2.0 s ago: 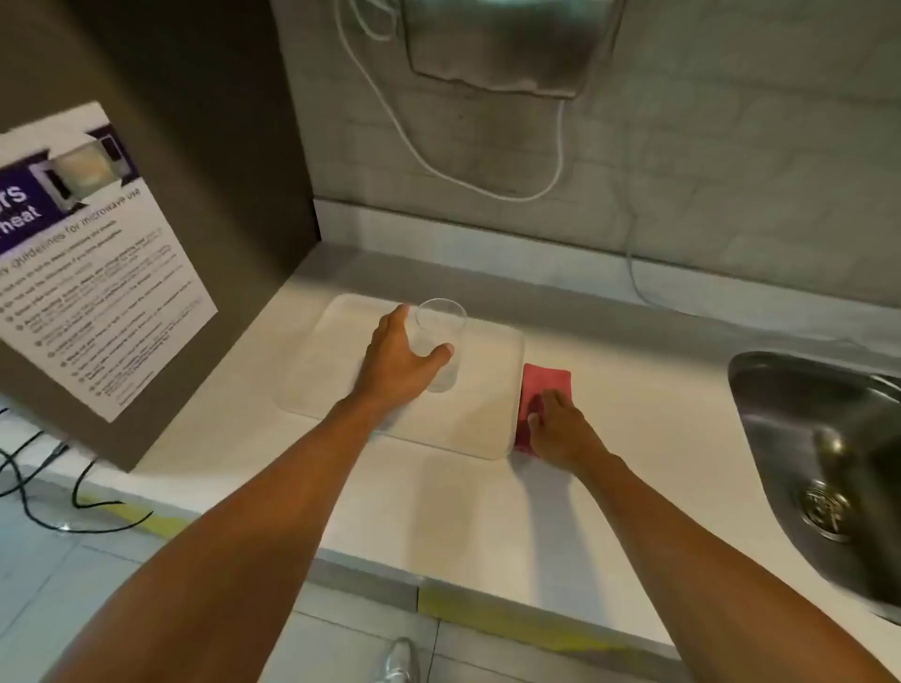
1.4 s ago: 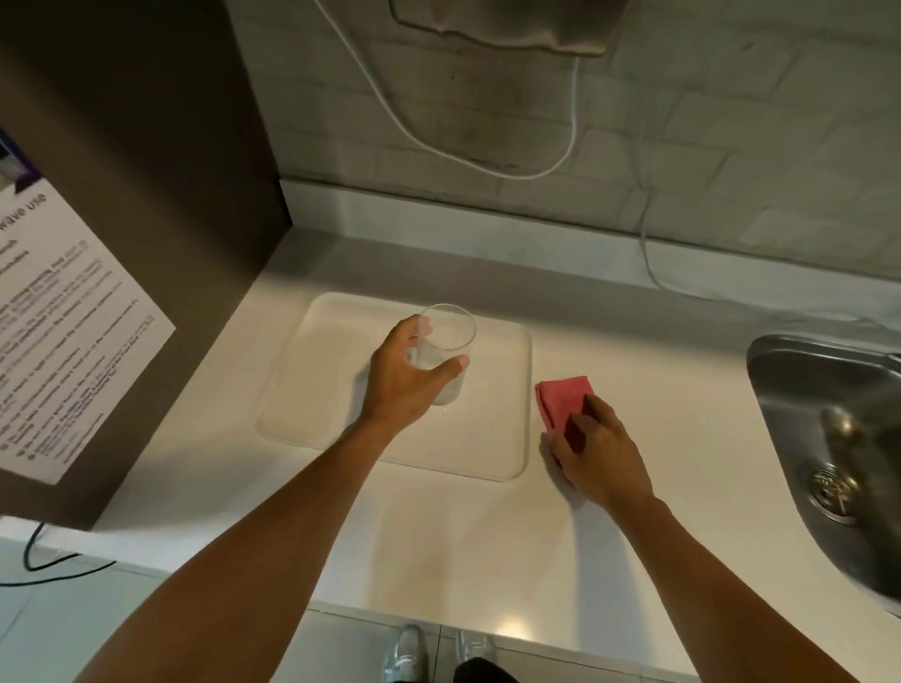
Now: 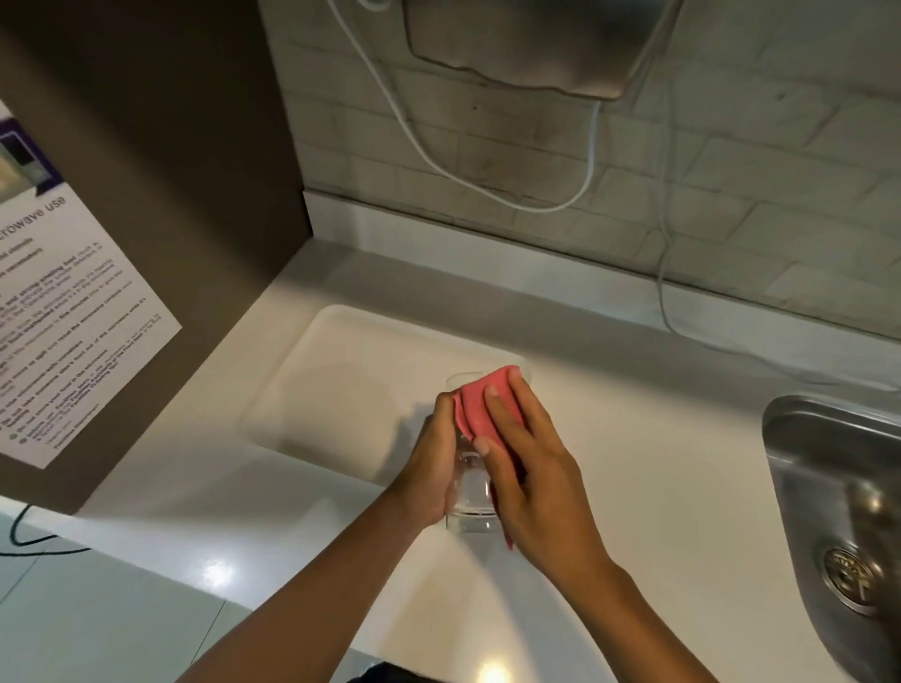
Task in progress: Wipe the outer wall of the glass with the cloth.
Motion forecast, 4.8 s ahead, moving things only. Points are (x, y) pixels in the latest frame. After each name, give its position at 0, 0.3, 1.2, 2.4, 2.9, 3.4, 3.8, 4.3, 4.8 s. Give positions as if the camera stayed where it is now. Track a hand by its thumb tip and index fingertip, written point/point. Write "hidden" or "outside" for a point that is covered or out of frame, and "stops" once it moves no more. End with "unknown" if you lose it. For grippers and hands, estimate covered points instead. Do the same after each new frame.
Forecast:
clear drinking glass: (473, 458) (462, 445) (453, 455) (443, 470) (439, 453) (432, 435) (436, 421) (433, 428) (442, 440)
pink cloth: (487, 408) (474, 414) (477, 437) (462, 477) (449, 460) (440, 463) (444, 448) (444, 448) (449, 416)
left hand: (457, 395)/(506, 401) (447, 383)/(491, 405) (440, 392)/(479, 416) (420, 410)/(465, 436) (413, 396)/(457, 424) (416, 380)/(457, 410) (418, 370)/(454, 400) (415, 374)/(451, 407) (428, 364)/(471, 392)
right hand: (485, 437)/(491, 382) (483, 434)/(485, 384) (471, 424)/(479, 370) (467, 483)/(465, 421) (459, 484)/(460, 414) (451, 502)/(445, 427) (452, 491)/(448, 417) (453, 481)/(451, 410) (459, 442)/(453, 378)

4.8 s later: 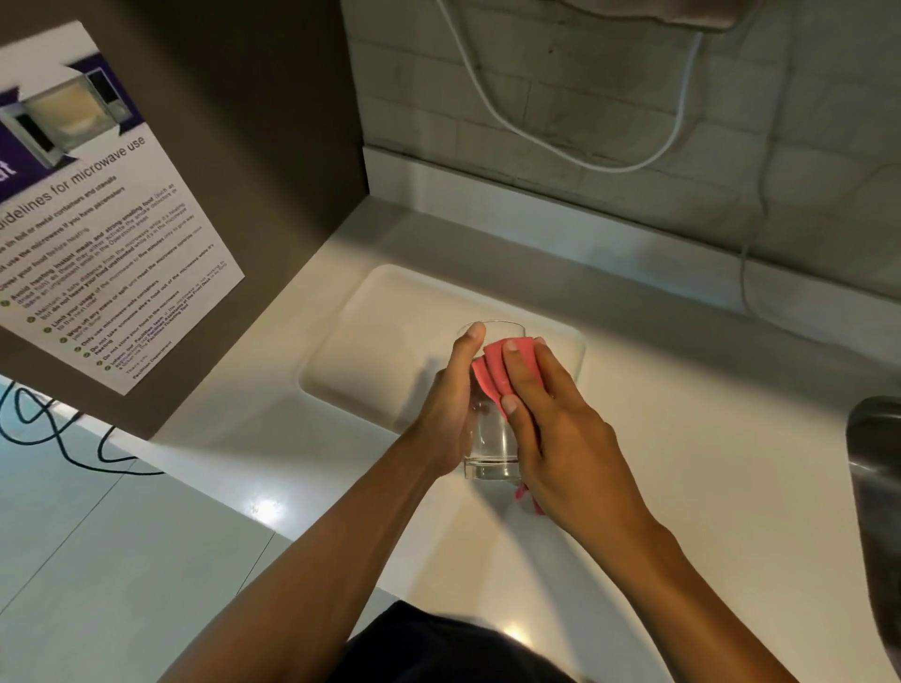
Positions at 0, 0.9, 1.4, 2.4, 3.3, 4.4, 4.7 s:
clear drinking glass: (490, 404) (490, 408) (488, 398) (493, 392) (498, 397) (467, 378) (467, 381)
pink cloth: (503, 377) (500, 373) (504, 383) (502, 370) (529, 416) (498, 426) (485, 411)
left hand: (481, 325)/(522, 359) (467, 323)/(513, 371) (458, 318)/(517, 361) (468, 314)/(527, 356) (466, 321)/(511, 371) (426, 310)/(478, 364) (420, 314)/(490, 365)
right hand: (511, 405)/(508, 340) (509, 400)/(509, 339) (508, 395)/(514, 338) (511, 388)/(516, 329) (529, 375)/(528, 329) (501, 428)/(499, 369) (492, 423)/(494, 361)

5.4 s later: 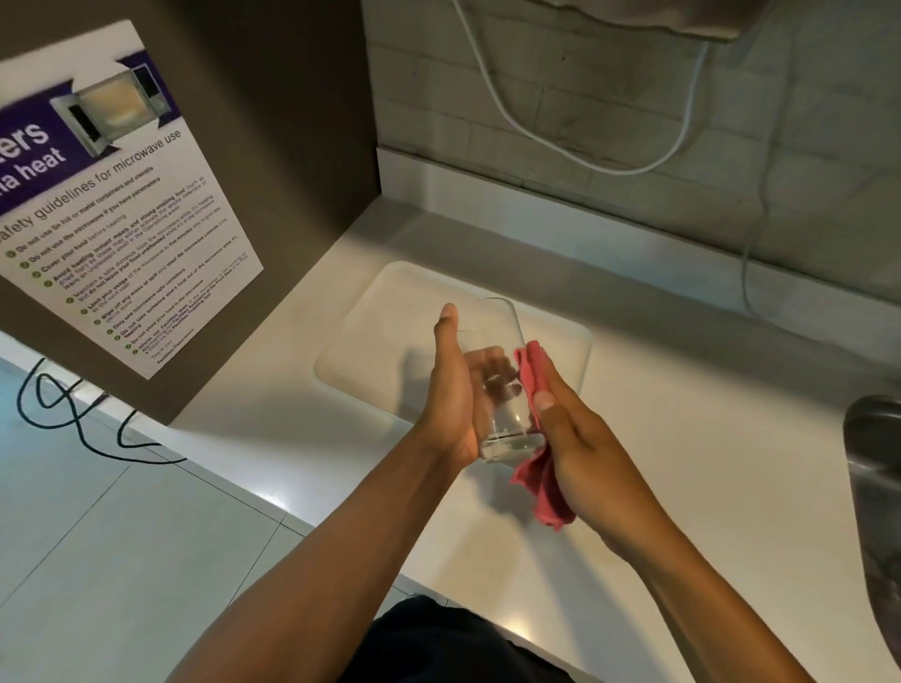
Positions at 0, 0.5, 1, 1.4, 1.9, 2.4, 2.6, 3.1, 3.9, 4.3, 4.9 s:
clear drinking glass: (498, 380) (505, 367) (514, 377) (515, 376) (524, 380) (507, 363) (520, 386) (513, 390) (512, 393) (506, 385) (508, 383)
pink cloth: (538, 423) (543, 424) (543, 420) (547, 392) (555, 368) (530, 350) (551, 385) (535, 367) (539, 386) (542, 405) (539, 423)
left hand: (456, 308)/(512, 363) (457, 298)/(500, 349) (457, 302)/(496, 336) (496, 301)/(529, 341) (499, 307)/(537, 358) (478, 292)/(527, 338) (493, 313)/(528, 362) (483, 319)/(541, 356) (476, 325)/(529, 368) (465, 319)/(523, 372) (459, 319)/(488, 357)
right hand: (540, 386)/(535, 338) (549, 392)/(550, 342) (550, 383)/(559, 341) (552, 347)/(554, 304) (563, 328)/(566, 283) (536, 357)/(542, 303) (555, 341)/(558, 295) (541, 349)/(544, 300) (548, 360)/(546, 314) (550, 378)/(543, 331) (547, 390)/(553, 341)

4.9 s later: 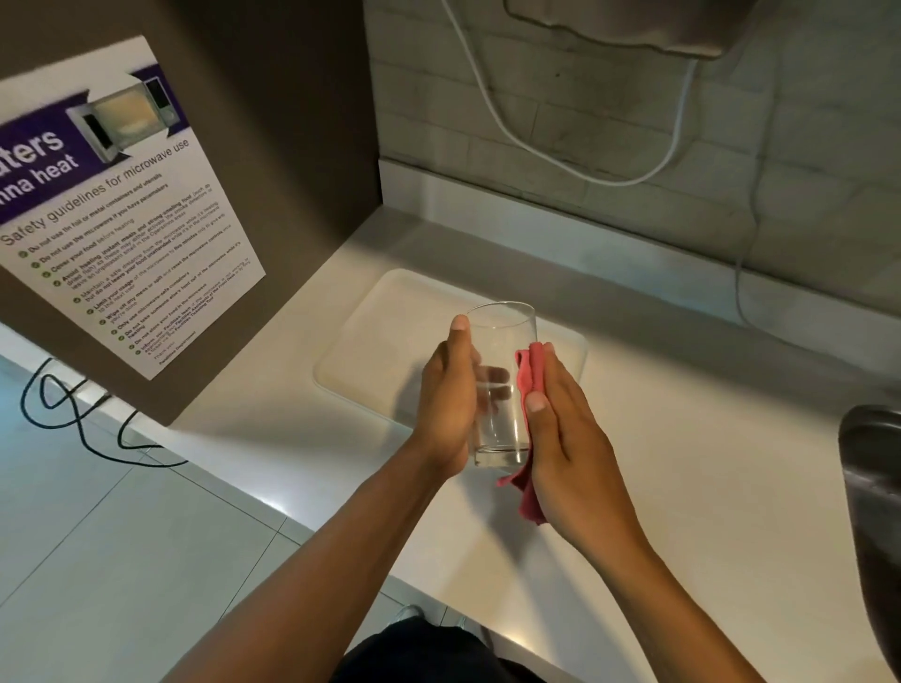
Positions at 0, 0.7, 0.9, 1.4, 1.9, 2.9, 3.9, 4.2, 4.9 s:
clear drinking glass: (501, 386) (497, 400) (478, 390) (487, 401) (492, 396) (505, 401) (497, 391) (493, 397) (481, 376)
pink cloth: (529, 423) (521, 405) (496, 408) (518, 425) (525, 412) (540, 420) (525, 382) (528, 412) (503, 407)
left hand: (454, 322)/(482, 360) (475, 334)/(520, 372) (457, 323)/(493, 372) (465, 336)/(503, 386) (467, 329)/(508, 377) (472, 329)/(526, 374) (469, 320)/(525, 350) (463, 327)/(500, 367) (461, 316)/(510, 358)
right hand: (536, 390)/(544, 343) (525, 360)/(539, 313) (495, 407)/(515, 347) (520, 374)/(525, 335) (528, 358)/(522, 325) (547, 358)/(526, 331) (530, 330)/(539, 282) (528, 353)/(527, 316) (508, 371)/(520, 319)

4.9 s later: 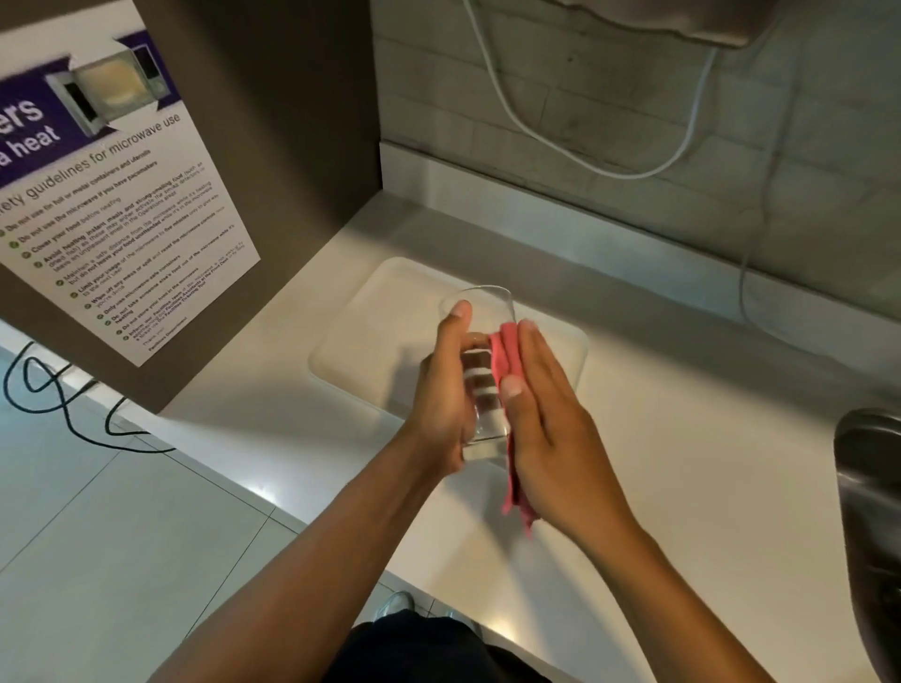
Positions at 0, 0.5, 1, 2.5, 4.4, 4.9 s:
clear drinking glass: (483, 373) (478, 370) (482, 382) (492, 406) (455, 389) (456, 391)
pink cloth: (507, 408) (509, 427) (513, 433) (528, 435) (483, 427) (497, 429)
left hand: (464, 311)/(513, 355) (451, 301)/(494, 355) (462, 315)/(507, 361) (489, 333)/(520, 381) (447, 356)/(502, 368) (442, 353)/(507, 371)
right hand: (514, 372)/(526, 317) (512, 379)/(522, 327) (519, 377)/(525, 326) (535, 365)/(536, 320) (495, 376)/(477, 348) (491, 428)/(490, 360)

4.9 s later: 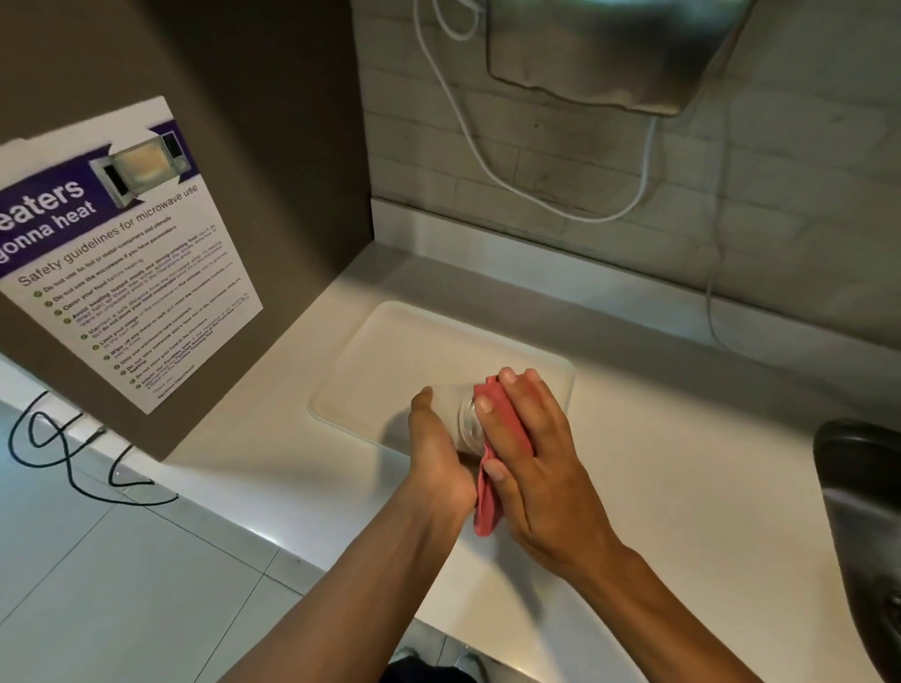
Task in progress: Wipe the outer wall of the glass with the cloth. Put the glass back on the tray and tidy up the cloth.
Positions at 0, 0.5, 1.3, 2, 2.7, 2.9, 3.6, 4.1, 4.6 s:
clear drinking glass: (453, 417) (470, 418) (464, 374) (492, 368) (495, 377) stops
pink cloth: (493, 448) (497, 470) (480, 514) (561, 477) (573, 464) (574, 468) (564, 496) (602, 473) (627, 407)
left hand: (438, 384)/(499, 398) (427, 383)/(454, 403) (464, 346)/(412, 335) (517, 375)/(468, 330) (489, 393)/(443, 333) (550, 447)/(553, 407) (565, 469)/(547, 458) (587, 428)/(596, 411) (595, 402)/(624, 401)
right hand: (487, 447)/(483, 385) (536, 418)/(530, 385) (501, 461)/(473, 455) (566, 447)/(538, 402) (586, 447)/(568, 420) (586, 450)/(567, 410) (614, 477)/(604, 474) (653, 455)/(639, 429) (662, 447)/(648, 431)

